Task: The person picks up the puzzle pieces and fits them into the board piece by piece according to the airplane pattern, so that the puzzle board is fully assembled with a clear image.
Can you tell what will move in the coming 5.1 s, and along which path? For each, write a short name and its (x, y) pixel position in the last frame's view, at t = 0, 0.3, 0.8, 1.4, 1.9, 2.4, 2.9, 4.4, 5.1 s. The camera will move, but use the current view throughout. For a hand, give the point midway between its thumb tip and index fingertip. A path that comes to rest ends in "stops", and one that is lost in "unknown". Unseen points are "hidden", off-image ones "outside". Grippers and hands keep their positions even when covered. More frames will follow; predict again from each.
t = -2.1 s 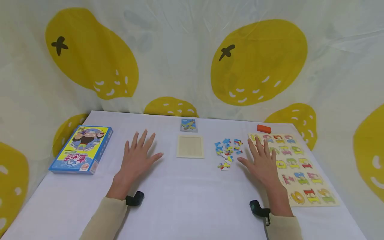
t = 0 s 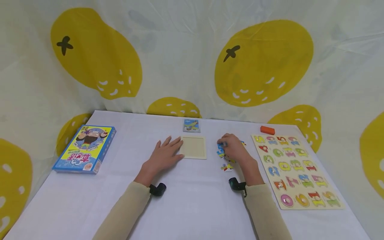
blue corner puzzle piece: (220, 147) (220, 147) (220, 146) (222, 145) (222, 143) (204, 139) (190, 141) (185, 141) (187, 140)
right hand: (224, 146) (225, 145) (226, 145) (226, 145) (228, 142) (209, 135) (195, 137) (191, 140) (192, 140)

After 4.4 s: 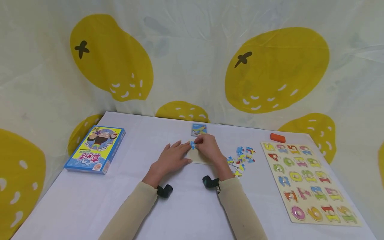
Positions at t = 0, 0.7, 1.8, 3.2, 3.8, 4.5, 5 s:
blue and white edge puzzle piece: (241, 150) (241, 150) hidden (234, 147) (235, 147) (213, 143) (201, 143)
right hand: (198, 144) (200, 144) (240, 147) (237, 146) (238, 147) (219, 142) (208, 142)

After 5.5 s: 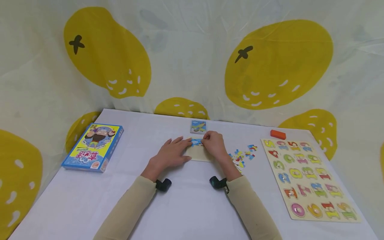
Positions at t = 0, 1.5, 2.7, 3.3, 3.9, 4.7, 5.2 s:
blue and red corner puzzle piece: (253, 147) hidden (253, 147) (245, 140) (225, 141) (209, 144) (208, 143)
right hand: (206, 140) (239, 134) (256, 149) (250, 140) (231, 137) (214, 140) (214, 139)

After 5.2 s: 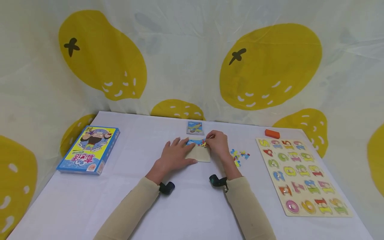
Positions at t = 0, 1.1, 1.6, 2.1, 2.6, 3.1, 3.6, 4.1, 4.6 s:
right hand: (210, 139) (208, 142) (209, 147) (212, 148) (220, 146) (228, 144) (226, 157) (224, 153) (223, 157)

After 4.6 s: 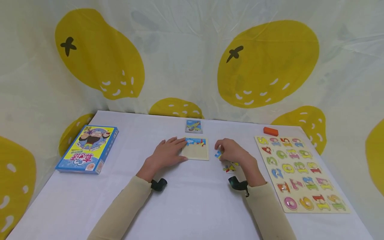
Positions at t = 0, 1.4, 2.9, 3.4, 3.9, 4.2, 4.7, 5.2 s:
blue and yellow edge puzzle piece: (218, 154) (193, 148) (189, 146) stops
right hand: (221, 155) (200, 148) (196, 147) (197, 147) (198, 148) (205, 146) (220, 144) (234, 149)

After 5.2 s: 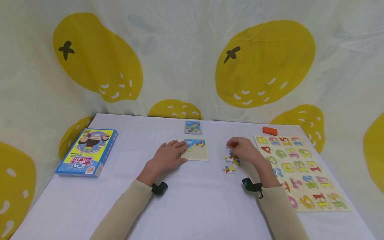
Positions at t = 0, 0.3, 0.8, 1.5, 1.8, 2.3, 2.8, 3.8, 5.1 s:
yellow multicolored puzzle piece: (233, 153) (233, 153) (233, 153) (232, 153) (232, 152) (232, 152) (232, 153) (232, 153) (202, 145)
right hand: (233, 149) (238, 153) (237, 154) (236, 154) (237, 153) (238, 153) (237, 153) (239, 154) (206, 144)

